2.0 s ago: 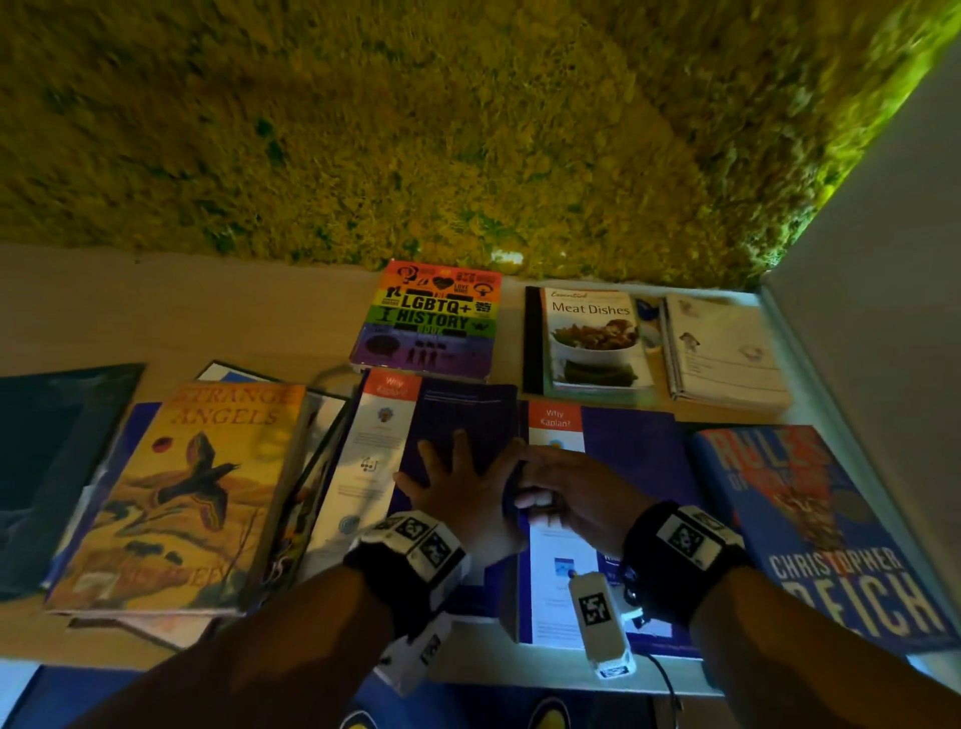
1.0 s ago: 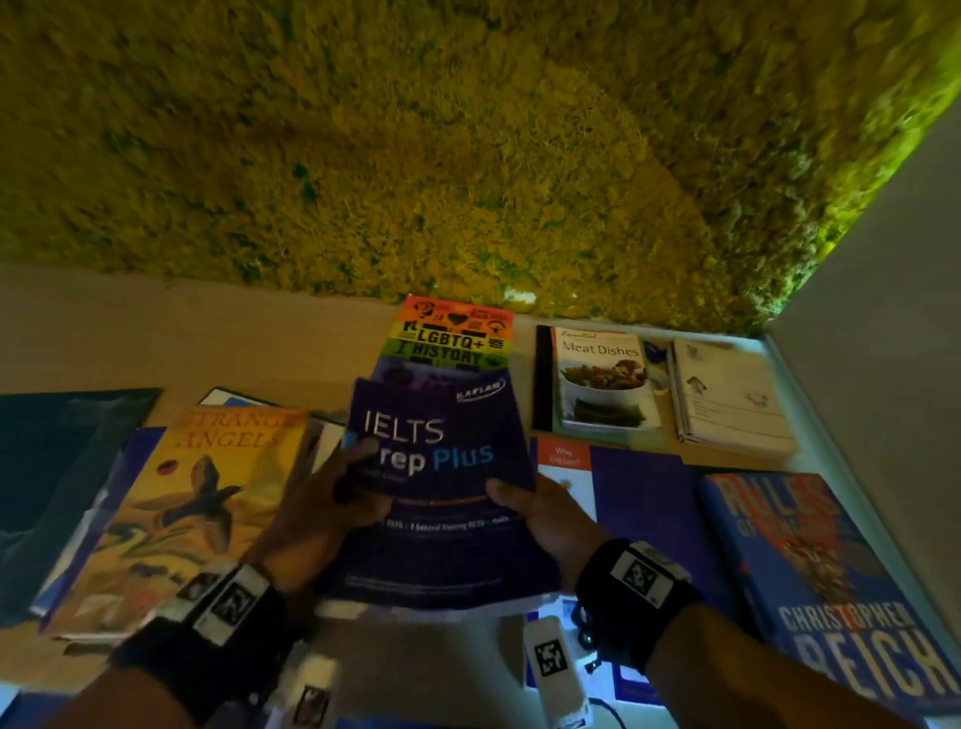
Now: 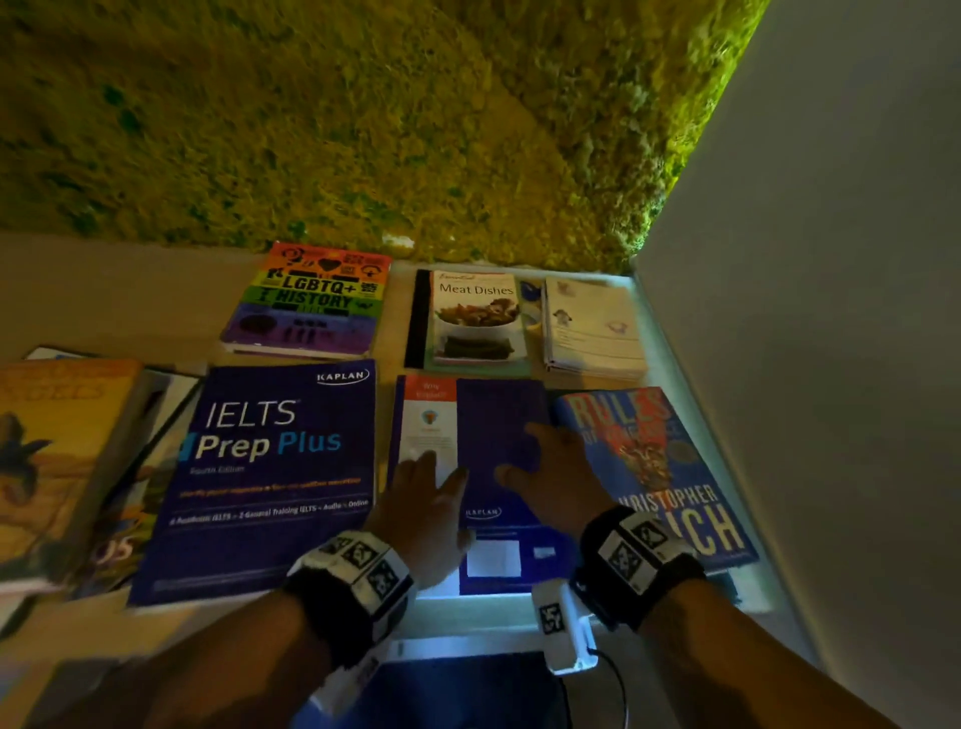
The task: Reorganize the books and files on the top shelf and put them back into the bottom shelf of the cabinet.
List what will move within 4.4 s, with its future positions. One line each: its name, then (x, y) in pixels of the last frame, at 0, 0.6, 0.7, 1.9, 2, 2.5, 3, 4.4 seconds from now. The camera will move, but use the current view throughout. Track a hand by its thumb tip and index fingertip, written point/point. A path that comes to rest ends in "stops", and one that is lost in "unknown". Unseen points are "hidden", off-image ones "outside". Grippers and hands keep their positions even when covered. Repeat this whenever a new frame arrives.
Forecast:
purple 6 Practice Tests for IELTS book: (473, 478) (452, 458) (438, 454) (456, 471) (457, 469) (434, 461) (409, 430) (409, 430)
blue Rules of Vengeance book: (653, 469) (653, 469) (653, 469) (653, 469) (653, 469) (670, 470) (638, 487) (419, 442)
left hand: (478, 532)/(466, 460) (460, 469)/(467, 415) (401, 478)/(412, 414) (399, 489)/(400, 455) (409, 485)/(405, 446) (499, 449)/(468, 386) (618, 467)/(606, 465) (385, 434)/(356, 400)
right hand: (492, 465)/(525, 426) (428, 366)/(411, 355) (413, 364)/(394, 363) (495, 463)/(509, 472) (497, 466)/(514, 469) (575, 442)/(575, 454) (639, 465)/(665, 448) (439, 425)/(445, 419)

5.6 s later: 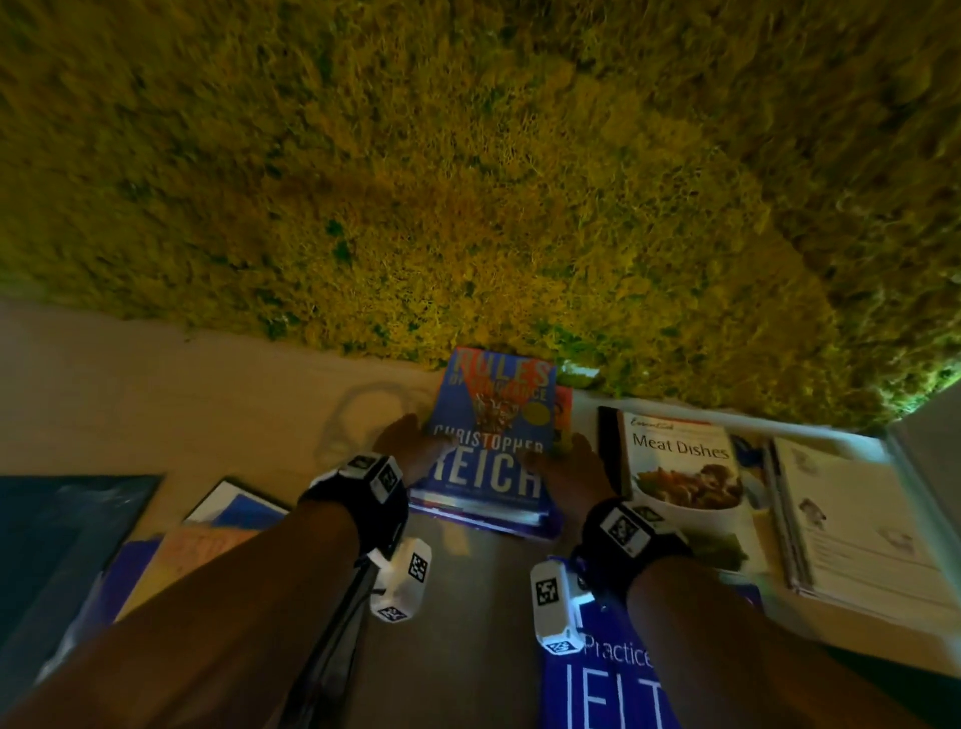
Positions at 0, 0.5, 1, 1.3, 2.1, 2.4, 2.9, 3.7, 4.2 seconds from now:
blue Rules of Vengeance book: (490, 428) (477, 436) (475, 528) stops
yellow Strange Angels book: (188, 559) (188, 559) (188, 559) (289, 612) (437, 430) (484, 417) (472, 512) stops
purple Sun & Moon Signs book: (123, 579) (123, 579) (123, 579) (123, 579) (123, 579) (123, 579) (123, 579) (179, 680) (213, 622)
left hand: (459, 435)/(433, 424) (436, 444)/(431, 437) (271, 485)/(279, 483) (147, 644)/(142, 629) (363, 453)/(352, 408) (444, 431)/(422, 391) (324, 504)/(334, 485) (118, 696)/(116, 694) (154, 603)/(202, 568)
right hand: (510, 449)/(533, 449) (497, 455)/(506, 451) (401, 515)/(399, 529) (235, 649)/(289, 608) (485, 476)/(468, 436) (511, 446)/(505, 417) (495, 451)/(484, 446) (216, 660)/(213, 679) (218, 638)/(233, 615)

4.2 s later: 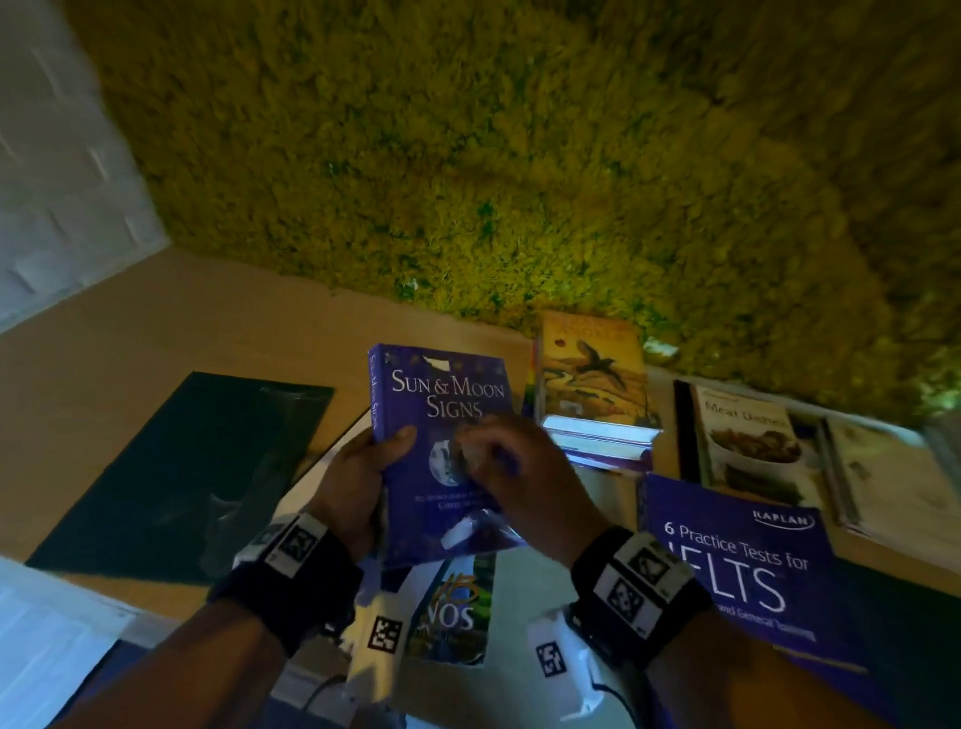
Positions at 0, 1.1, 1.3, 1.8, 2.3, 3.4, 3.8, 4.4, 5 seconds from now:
purple Sun & Moon Signs book: (446, 454) (589, 363) stops
green folder with blue picture cover: (333, 481) (333, 481) (333, 481) (378, 537) (416, 570) (345, 593) (306, 705) (306, 705) (454, 674)
green folder with blue picture cover: (188, 473) (188, 473) (188, 473) (188, 473) (188, 473) (227, 374) (364, 481) (408, 552) (312, 470)
left hand: (415, 432)/(433, 421) (572, 349)/(546, 341) (562, 363)/(537, 366) (373, 502)/(339, 453) (340, 494)/(335, 464) (104, 431)/(111, 412) (288, 530)/(302, 525) (318, 556)/(288, 545) (213, 534)/(196, 526)
right hand: (467, 453)/(465, 447) (624, 364)/(624, 364) (629, 368)/(630, 376) (450, 516)/(458, 519) (411, 526)/(418, 501) (371, 542)/(367, 541) (434, 463)/(464, 452) (479, 544)/(506, 509) (488, 580)/(494, 588)

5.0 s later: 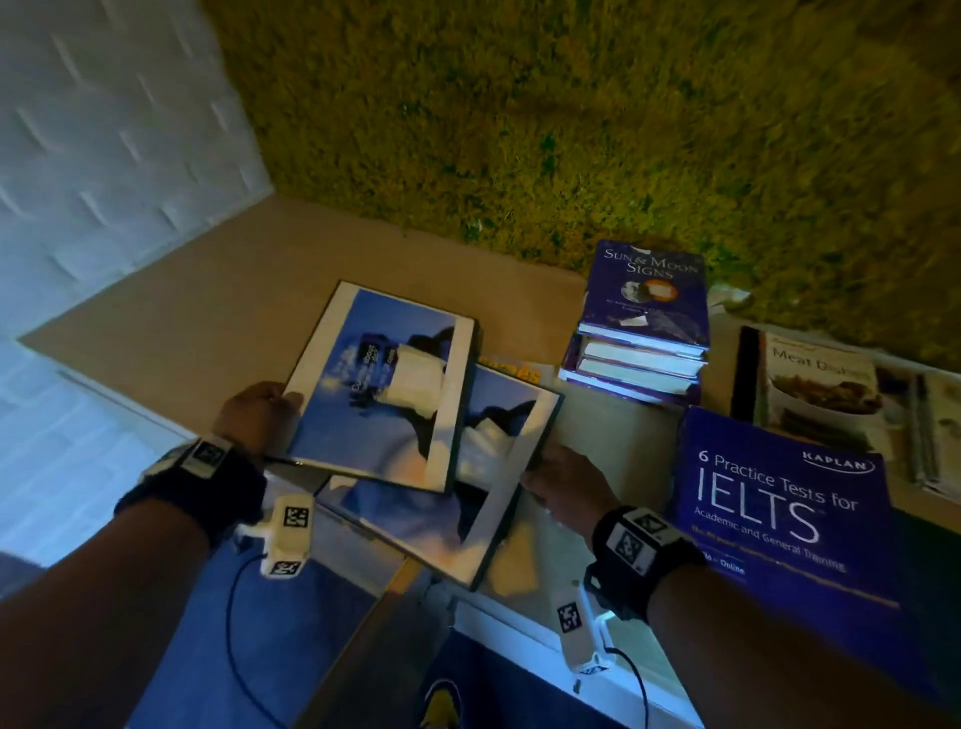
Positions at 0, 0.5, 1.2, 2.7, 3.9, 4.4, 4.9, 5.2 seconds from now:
green folder with blue picture cover: (458, 481) (417, 554) (359, 475) hidden hidden hidden hidden hidden
green folder with blue picture cover: (383, 383) (447, 452) (380, 383) (345, 394) stops
Bernos magazine: (518, 371) (518, 371) (518, 371) (478, 449) (563, 490) (563, 504) (552, 557) (552, 557)
Meat Dishes cookbook and thin books bundle: (823, 395) (823, 395) (823, 395) (823, 395) (823, 395) (823, 395) (811, 393) (798, 397)
left hand: (300, 403)/(290, 402) (381, 467)/(362, 469) (307, 391)/(318, 386) (425, 399)/(419, 399) (542, 434)/(531, 406) (592, 470)/(586, 442) (810, 387)/(779, 362) (800, 382)/(761, 376)
right hand: (519, 473)/(524, 480) (517, 464)/(520, 468) (452, 442)/(448, 424) (524, 448)/(530, 438) (628, 461)/(678, 429) (674, 476)/(663, 464) (880, 425)/(887, 413) (851, 413)/(849, 415)

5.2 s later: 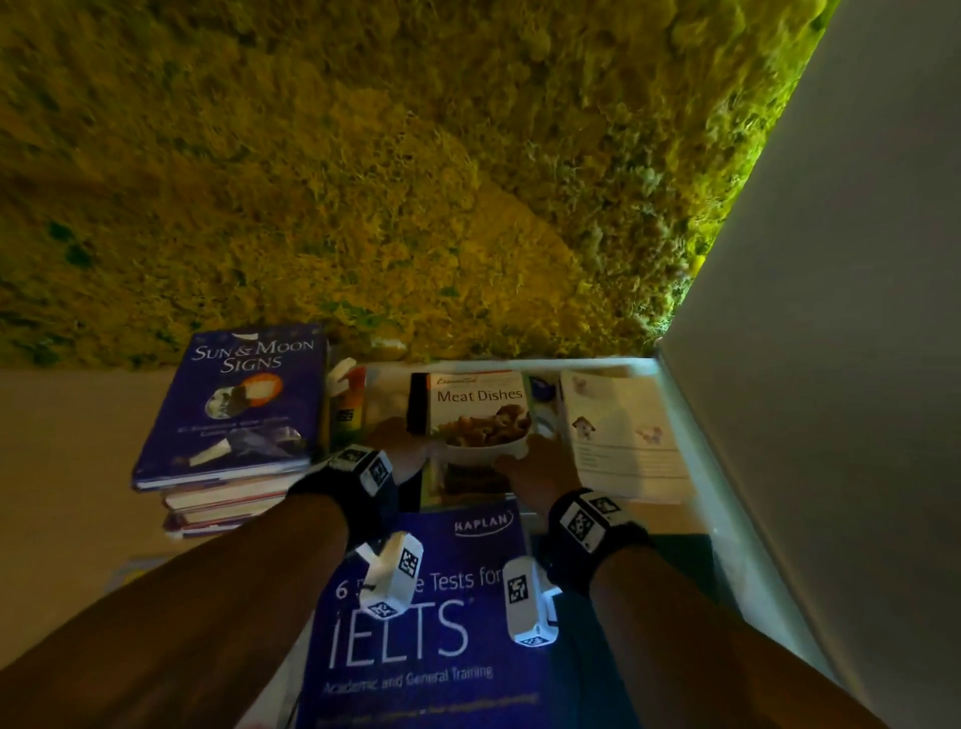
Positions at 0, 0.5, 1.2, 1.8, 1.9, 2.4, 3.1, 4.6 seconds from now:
purple 6 Practice Tests for IELTS book: (428, 661) (428, 661) (428, 661) (428, 661) (428, 661) (414, 683) (423, 673) (425, 676)
green folder with blue picture cover: (661, 579) (661, 579) (661, 579) (661, 579) (661, 579) (661, 579) (661, 579) (744, 619)
Meat Dishes cookbook and thin books bundle: (478, 431) (476, 405) (184, 677) (155, 722) (150, 724) outside stops
left hand: (445, 438)/(421, 436) (447, 422)/(445, 412) outside/(72, 708) outside outside/(69, 681) outside/(327, 667) outside/(357, 654) outside/(508, 698)
right hand: (493, 455)/(500, 451) (509, 422)/(516, 421) (214, 699)/(226, 678) outside/(198, 686) outside/(196, 700) (455, 667)/(509, 603) (444, 665)/(507, 585) outside

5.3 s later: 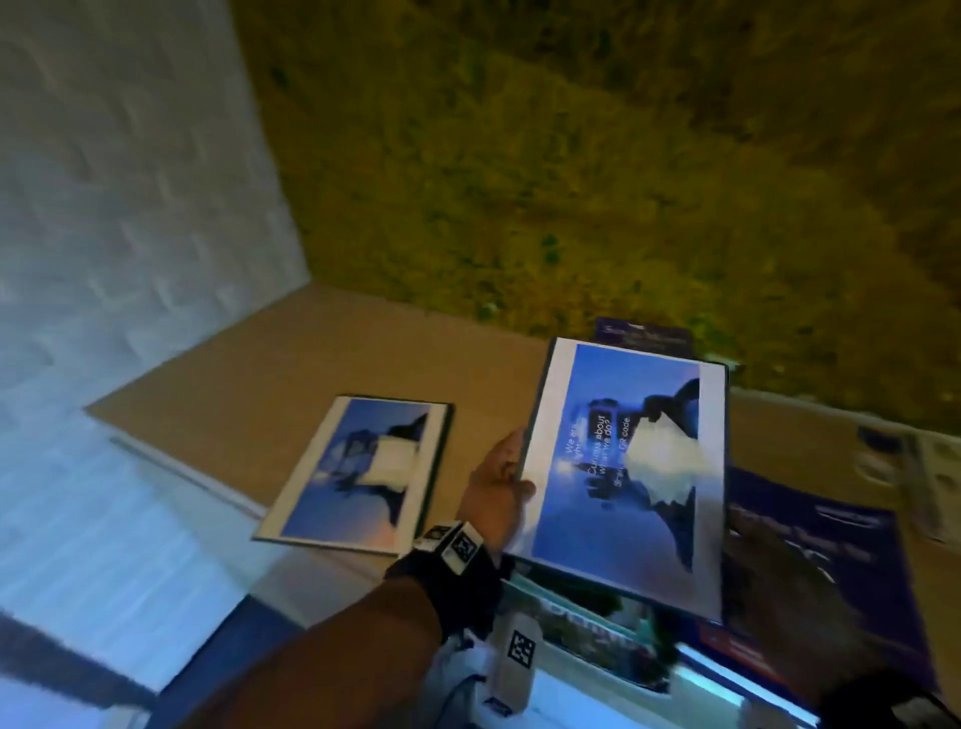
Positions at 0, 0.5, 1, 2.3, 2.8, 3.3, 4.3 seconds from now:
green folder with blue picture cover: (628, 469) (387, 457) (410, 486) (406, 470) stops
Meat Dishes cookbook and thin books bundle: (578, 589) (578, 589) (578, 589) (600, 533) (596, 526) (580, 524) (588, 519)
left hand: (521, 498)/(530, 444) (306, 462)/(307, 439) (322, 489)/(329, 469) (586, 487)/(559, 466) (567, 513)/(578, 470) (543, 503)/(549, 467) (614, 378)/(624, 380)
right hand: (760, 516)/(737, 497) (428, 482)/(437, 492) (421, 510)/(449, 509) (634, 512)/(639, 505) (601, 516)/(623, 522) (611, 517)/(621, 506) (696, 373)/(673, 397)

